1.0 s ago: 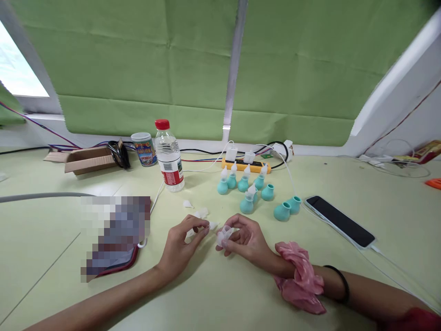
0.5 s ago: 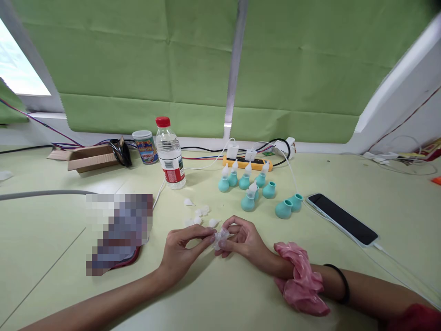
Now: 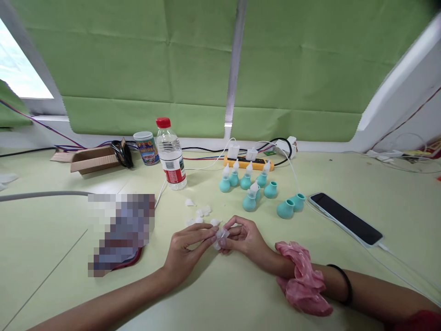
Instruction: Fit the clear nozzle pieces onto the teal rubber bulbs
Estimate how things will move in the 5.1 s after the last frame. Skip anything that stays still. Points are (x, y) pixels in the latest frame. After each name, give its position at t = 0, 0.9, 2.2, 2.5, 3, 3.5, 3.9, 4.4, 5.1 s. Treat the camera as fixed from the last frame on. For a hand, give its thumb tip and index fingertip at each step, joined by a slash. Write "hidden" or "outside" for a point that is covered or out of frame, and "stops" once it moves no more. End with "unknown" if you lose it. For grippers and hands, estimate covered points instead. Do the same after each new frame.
teal rubber bulb: (285, 210) (285, 210) (285, 210) (285, 210) (285, 210) (254, 258) (240, 231) (234, 238) (236, 245)
clear plastic nozzle tube: (222, 236) (222, 230) (218, 240) (216, 246) (212, 234) (210, 229) (210, 224) (216, 234) (216, 246)
left hand: (214, 239)/(221, 234) (211, 232)/(217, 233) (220, 244)/(219, 239) (221, 250)/(219, 242) (214, 236)/(213, 227) (213, 230)/(212, 212) (209, 223)/(212, 218) (216, 235)/(218, 226) (220, 251)/(231, 246)
right hand: (220, 245)/(227, 233) (225, 241)/(232, 226) (219, 251)/(217, 238) (219, 255)/(213, 241) (294, 209)/(290, 197) (268, 264)/(277, 248) (239, 241)/(241, 228) (233, 239)/(232, 237) (232, 268)/(228, 261)

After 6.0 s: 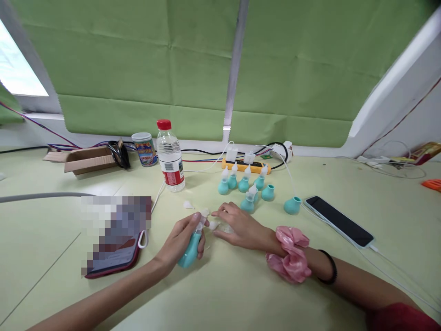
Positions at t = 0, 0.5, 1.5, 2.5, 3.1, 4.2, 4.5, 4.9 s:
teal rubber bulb: (189, 252) (198, 244) (199, 252) (212, 202) stops
clear plastic nozzle tube: (201, 225) (213, 238) (212, 244) hidden (214, 193) stops
clear plastic nozzle tube: (204, 214) (204, 214) (204, 214) (204, 214) (208, 223) (216, 234) (216, 237) (212, 238)
translucent white nozzle tip: (214, 224) (222, 232) (219, 238) hidden (215, 186) stops
translucent white nozzle tip: (187, 204) (187, 204) (187, 204) (187, 204) (192, 204) (201, 211) stops
left hand: (203, 214)/(209, 224) (219, 246)/(221, 240) (216, 252)/(218, 242) (201, 236)/(213, 224) (209, 231)/(211, 216) (211, 240)/(220, 230) (214, 242)/(217, 234) (214, 242)/(215, 236)
right hand: (216, 232)/(213, 220) (224, 241)/(219, 233) (221, 247)/(213, 242) (213, 190)/(221, 186) (220, 248)/(212, 229) (229, 214)/(226, 219) (226, 217)/(223, 218) (218, 238)/(214, 235)

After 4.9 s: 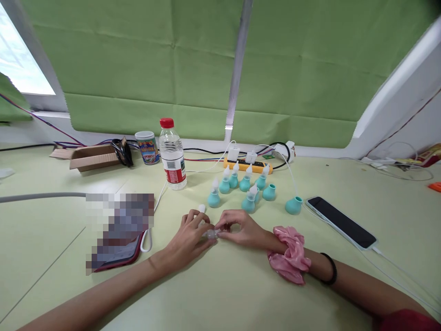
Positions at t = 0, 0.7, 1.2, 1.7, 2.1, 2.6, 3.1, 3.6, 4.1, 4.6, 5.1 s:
teal rubber bulb: (269, 192) (269, 192) (269, 192) (269, 192) (269, 192) (269, 192) (269, 192) (269, 192) (270, 194) (248, 235) (206, 243)
left hand: (215, 239)/(215, 233) (214, 239)/(214, 232) (214, 237)/(216, 232) (209, 233)/(217, 229) (214, 240)/(220, 229) (212, 237)/(217, 225) (213, 241)/(218, 231) (212, 238)/(214, 231) (210, 237)/(215, 231) (214, 245)/(223, 234) (216, 241)/(225, 232)
right hand: (218, 235)/(214, 232) (221, 233)/(214, 232) (219, 237)/(213, 235) (218, 241)/(211, 236) (219, 237)/(214, 240) (220, 230)/(212, 234) (218, 242)/(210, 233) (276, 199)/(281, 200) (276, 193)/(278, 189) (257, 231)/(261, 227) (221, 243)/(220, 230)

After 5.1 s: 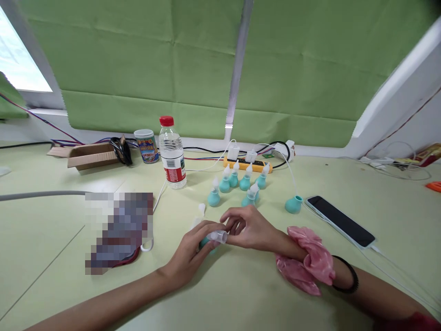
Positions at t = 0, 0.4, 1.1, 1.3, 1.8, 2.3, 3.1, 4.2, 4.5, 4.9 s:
teal rubber bulb: (207, 243) (206, 242) (199, 238) (197, 242) (198, 239) (206, 237) (197, 236) (193, 237) (195, 242) (196, 241)
clear plastic nozzle tube: (218, 236) (220, 235) (222, 229) (221, 235) (217, 235) (219, 232) (214, 230) (210, 230) (209, 234) (210, 235)
translucent white nozzle tip: hidden hidden hidden hidden hidden hidden (237, 222) (222, 225) (221, 232) (218, 232)
left hand: (216, 241)/(226, 231) (217, 242)/(222, 230) (217, 239)/(216, 230) (218, 246)/(214, 227) (217, 243)/(214, 231) (221, 248)/(218, 225) (214, 237)/(213, 226) (215, 236)/(215, 230) (214, 240)/(216, 232) (214, 238)/(215, 227)
right hand: (221, 242)/(221, 230) (220, 246)/(214, 234) (229, 237)/(219, 225) (228, 243)/(218, 231) (220, 242)/(212, 231) (216, 232)/(214, 240) (239, 227)/(236, 227) (224, 234)/(220, 227) (225, 242)/(222, 236) (225, 240)/(223, 236)

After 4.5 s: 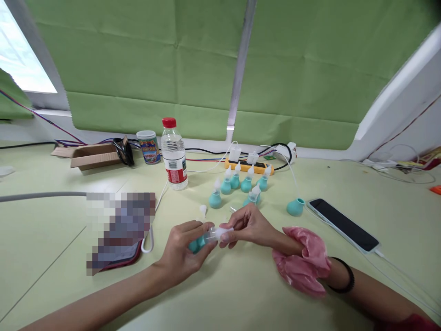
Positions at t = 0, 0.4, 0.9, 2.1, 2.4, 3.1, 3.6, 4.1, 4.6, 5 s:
teal rubber bulb: (196, 244) (199, 243) (208, 217) (233, 203) stops
clear plastic nozzle tube: (211, 236) (212, 237) (224, 202) (235, 194) stops
clear plastic nozzle tube: (241, 217) (241, 217) (241, 217) (241, 217) (235, 219) (221, 225) (211, 229) (212, 235) (210, 232) (209, 232)
translucent white nozzle tip: (223, 234) (220, 234) (234, 195) (238, 187) stops
translucent white nozzle tip: (203, 210) (203, 210) hidden (205, 225) (206, 227) (208, 225) stops
left hand: (216, 242)/(218, 234) (215, 239)/(217, 229) (207, 222)/(207, 195) (203, 228)/(210, 220) (204, 230)/(210, 215) (214, 239)/(217, 223) (213, 235)/(214, 228) (213, 238)/(218, 230) (213, 235)/(215, 230) (212, 234)/(215, 230)
right hand: (227, 244)/(224, 238) (227, 242)/(225, 238) (229, 200)/(230, 194) (230, 183)/(237, 179) (227, 220)/(230, 222) (233, 224)/(223, 223) (228, 225)/(222, 215) (228, 221)/(227, 225) (221, 234)/(215, 229) (220, 239)/(214, 228)

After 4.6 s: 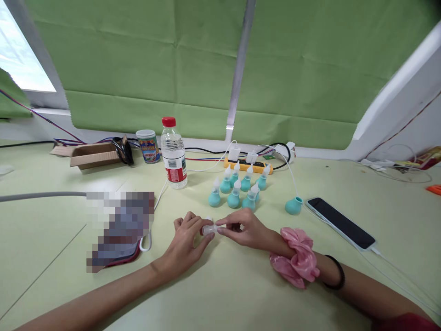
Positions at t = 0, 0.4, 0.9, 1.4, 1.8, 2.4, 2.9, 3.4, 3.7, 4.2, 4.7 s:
teal rubber bulb: (258, 197) (258, 197) (258, 197) (258, 197) (258, 197) (258, 195) (258, 195) (270, 187) (272, 191) (233, 225) (233, 227)
left hand: (212, 233)/(214, 228) (211, 232)/(214, 228) (214, 234)/(216, 229) (215, 241)/(220, 232) (216, 239)/(220, 231) (213, 240)/(215, 233) (210, 238)/(218, 230) (207, 235)/(211, 226) (208, 234)/(213, 223) (211, 231)/(202, 227) (220, 236)/(223, 235)
right hand: (219, 231)/(214, 227) (219, 237)/(213, 225) (218, 239)/(212, 226) (218, 237)/(213, 240) (218, 230)/(217, 240) (235, 206)/(234, 210) (260, 200)/(256, 191) (268, 187)/(282, 186) (267, 197)/(277, 193) (234, 233)/(228, 225) (232, 227)/(229, 226)

